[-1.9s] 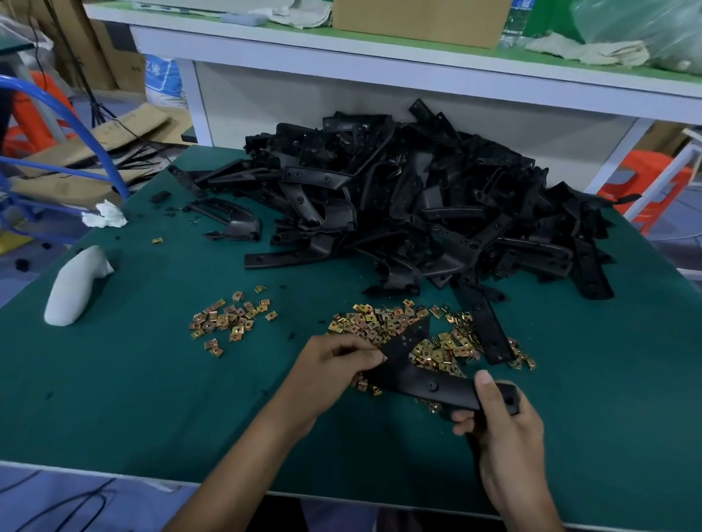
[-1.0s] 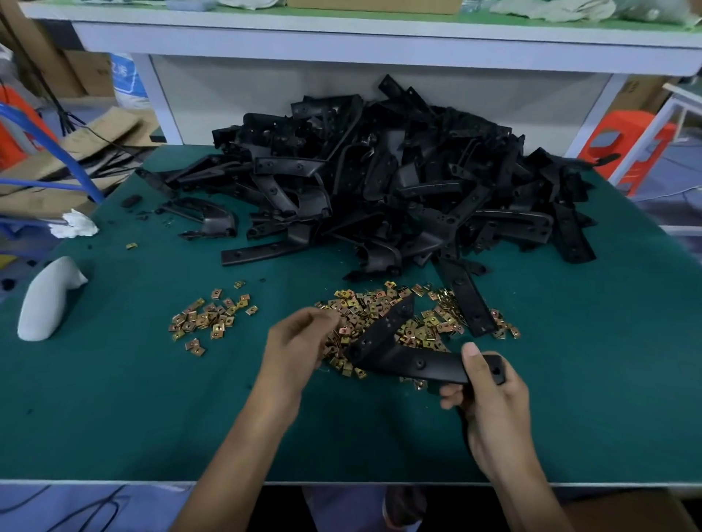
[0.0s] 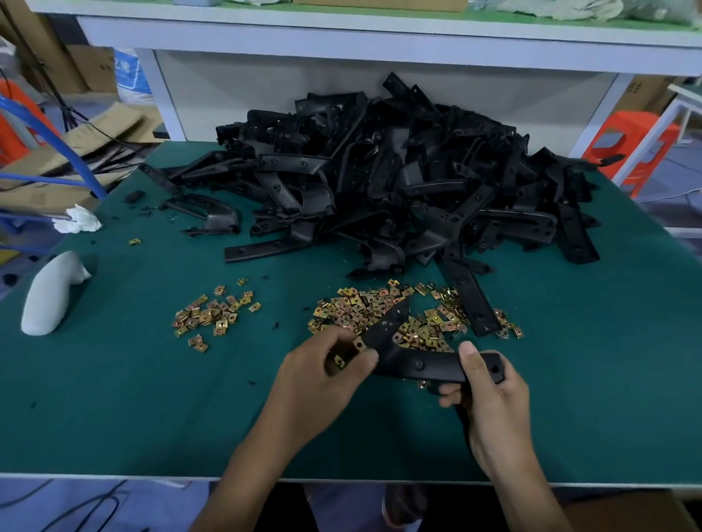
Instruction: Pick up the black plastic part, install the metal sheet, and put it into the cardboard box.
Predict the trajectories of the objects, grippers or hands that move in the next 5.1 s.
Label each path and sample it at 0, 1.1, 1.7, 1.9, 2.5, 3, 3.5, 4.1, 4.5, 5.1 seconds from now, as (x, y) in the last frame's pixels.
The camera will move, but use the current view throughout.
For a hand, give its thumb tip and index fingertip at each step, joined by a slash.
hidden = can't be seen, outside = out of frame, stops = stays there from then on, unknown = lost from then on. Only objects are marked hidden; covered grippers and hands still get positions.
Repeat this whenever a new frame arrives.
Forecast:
black angled plastic part: (411, 362) (411, 359) (410, 362) (410, 363) (408, 366) (406, 379) (406, 373) (404, 372) (458, 394) hidden
small brass metal clip: (359, 344) (362, 342) (358, 346) (358, 348) (355, 358) (351, 379) (352, 369) (382, 368) (405, 367) hidden
small brass metal clip: hidden hidden (358, 305) (359, 301) (374, 322) (364, 340) (369, 339) (411, 345) (441, 349) hidden
left hand: (370, 351)/(361, 355) (317, 305)/(324, 305) (350, 305)/(362, 302) (359, 308)/(376, 294) (368, 319)/(386, 312) (362, 338)/(377, 314) (365, 334)/(368, 319) (386, 351)/(389, 299) (413, 340)/(398, 294) (440, 366)/(431, 349)
right hand: (466, 346)/(461, 361) (467, 346)/(458, 362) (465, 348)/(457, 363) (464, 347)/(457, 363) (460, 348)/(458, 368) (455, 350)/(451, 370) (455, 347)/(452, 369) (456, 349)/(451, 370) (532, 415)/(519, 418) (699, 460)/(685, 448)

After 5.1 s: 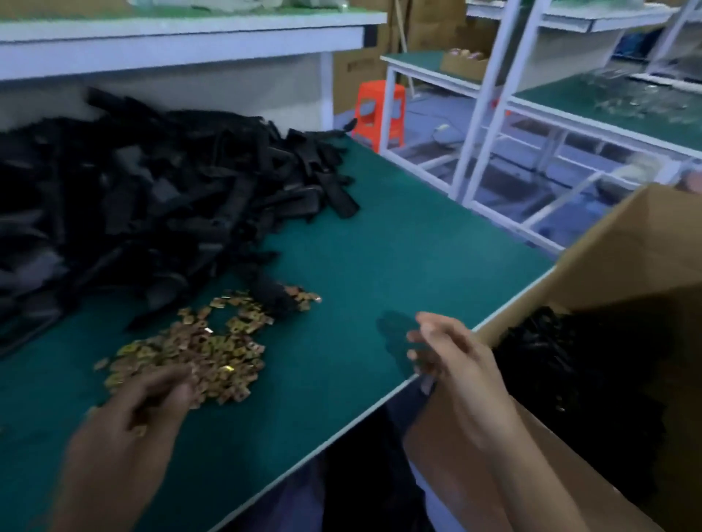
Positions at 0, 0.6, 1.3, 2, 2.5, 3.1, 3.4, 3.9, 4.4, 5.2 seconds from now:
black angled plastic part: (267, 287) (245, 261) (289, 288) (246, 318) (235, 331) (232, 335) (237, 328) (249, 313) (249, 311) (229, 327)
small brass metal clip: hidden hidden hidden (154, 340) (172, 348) (181, 357) (190, 344) (204, 324) (204, 326) hidden
left hand: (197, 383)/(196, 368) (88, 443)/(101, 427) (191, 320)/(183, 325) (148, 340)/(161, 330) (164, 351)/(173, 339) (175, 356)/(179, 347) (201, 345)/(192, 337) (186, 315)/(182, 316) (197, 304)/(189, 299) (170, 309)/(177, 302)
right hand: (420, 328)/(413, 324) (241, 272)/(257, 275) (295, 311)/(281, 329) (243, 347)/(253, 333) (232, 361)/(242, 340) (231, 367)/(242, 345) (237, 363)/(255, 347) (242, 345)/(257, 333) (242, 346)/(256, 334) (229, 361)/(243, 343)

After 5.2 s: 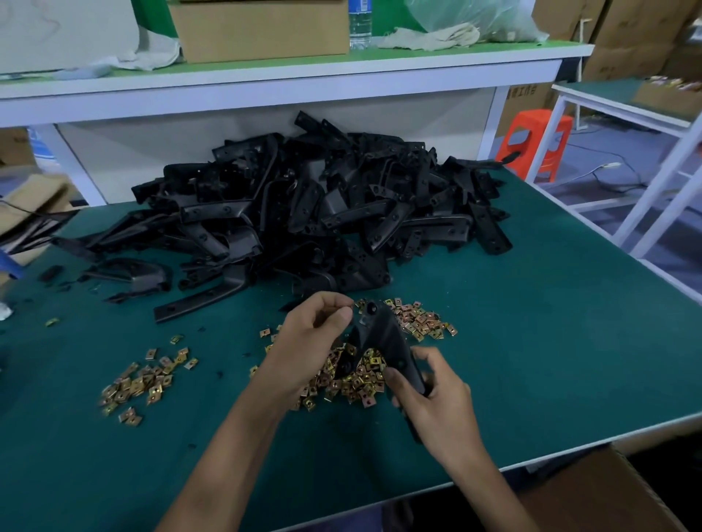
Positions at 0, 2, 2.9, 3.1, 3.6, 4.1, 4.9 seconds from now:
black angled plastic part: (364, 271) (364, 271) (368, 276) (374, 283) (382, 286) (415, 269) (432, 313)
left hand: (348, 309)/(356, 305) (345, 344)/(354, 341) (364, 261)/(357, 245) (381, 270)/(374, 241) (384, 301)/(398, 274) (439, 239)/(428, 226) (364, 313)/(363, 311)
right hand: (387, 372)/(398, 359) (545, 378)/(542, 376) (414, 354)/(407, 356) (414, 355)/(408, 358) (415, 357)/(410, 359) (434, 345)/(440, 325) (429, 348)/(431, 362)

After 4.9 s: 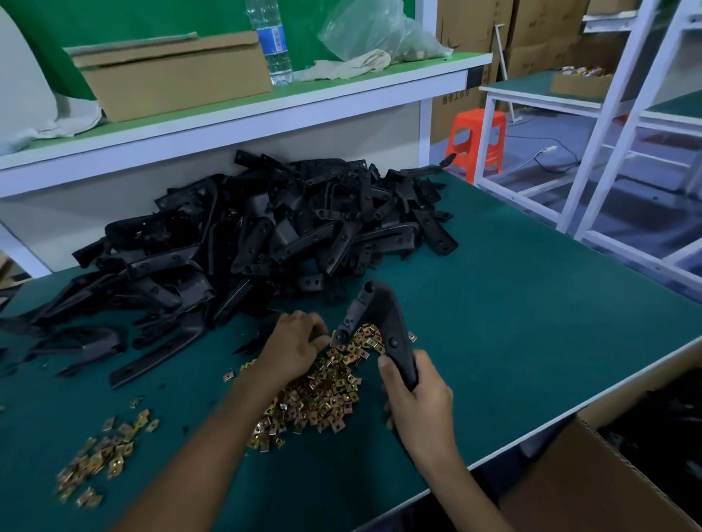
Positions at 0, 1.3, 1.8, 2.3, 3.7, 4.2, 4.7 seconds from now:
black angled plastic part: (389, 324) (349, 354) (365, 330) (364, 333) (340, 352) (558, 347) hidden
black angled plastic part: (263, 329) (263, 329) hidden hidden hidden hidden (296, 327)
small brass metal clip: hidden (313, 365) (328, 338) (326, 342) (307, 373) (515, 314) hidden
small brass metal clip: hidden hidden hidden (318, 309) (311, 341) (550, 301) hidden
left hand: (326, 337)/(324, 335) (315, 365)/(322, 365) (299, 326)/(297, 324) (312, 311)/(325, 301) (313, 339)/(319, 315) unknown
right hand: (384, 360)/(390, 374) (354, 380)/(368, 390) (368, 368)/(384, 385) (366, 368)/(383, 383) (350, 380)/(366, 388) (528, 381)/(528, 399) (442, 367)/(439, 353)

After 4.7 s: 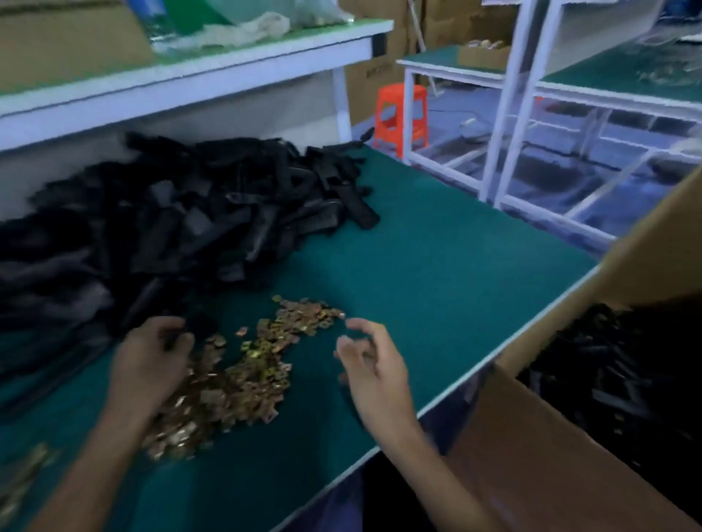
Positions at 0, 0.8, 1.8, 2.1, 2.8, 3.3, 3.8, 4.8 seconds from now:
black angled plastic part: (195, 326) (182, 262) (303, 312) (292, 321) (283, 327) (283, 324) (297, 314) (282, 326)
small brass metal clip: hidden hidden hidden (227, 328) (227, 341) (239, 339) (259, 324) (243, 343)
left hand: (191, 337)/(185, 328) (163, 286)/(181, 299) (214, 311)/(230, 297) (227, 329)/(230, 313) (224, 346)/(224, 325) (229, 330)/(236, 314) (226, 348)/(229, 349) (224, 302)/(234, 285)
right hand: (342, 340)/(341, 327) (280, 353)/(301, 324) (286, 356)/(303, 339) (279, 364)/(295, 346) (275, 369)/(288, 342) (275, 367)/(287, 347) (285, 357)/(297, 345) (276, 368)/(291, 349)

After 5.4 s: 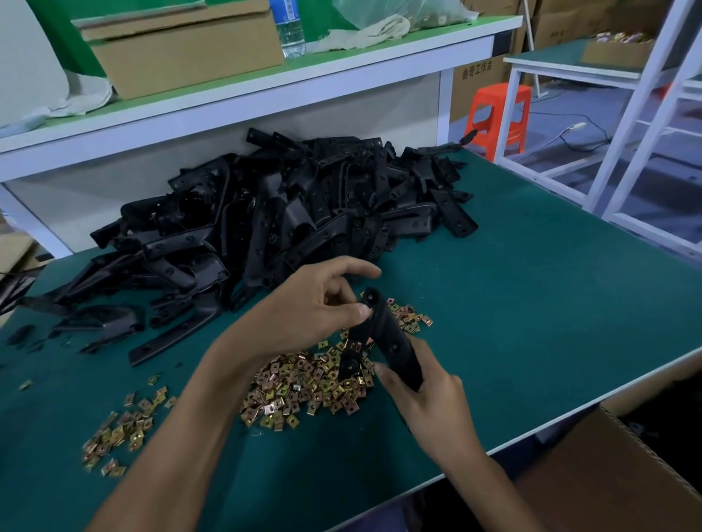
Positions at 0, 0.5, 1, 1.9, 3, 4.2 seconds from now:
black angled plastic part: (387, 331) (474, 301) hidden hidden hidden hidden
black angled plastic part: hidden hidden hidden (368, 210) (431, 299) (353, 348)
small brass metal clip: (353, 347) (438, 283) hidden hidden hidden hidden
small brass metal clip: (367, 312) (471, 263) hidden hidden hidden hidden
left hand: (367, 306)/(380, 272) (336, 305)/(339, 285) (369, 312)/(378, 308) (361, 211)/(348, 216) (364, 292)/(363, 289) (318, 306)/(323, 307)
right hand: (378, 367)/(391, 339) (445, 332)/(454, 345) (470, 331)/(469, 322) (396, 347)/(399, 358) (426, 343)/(426, 310) (361, 376)/(373, 344)

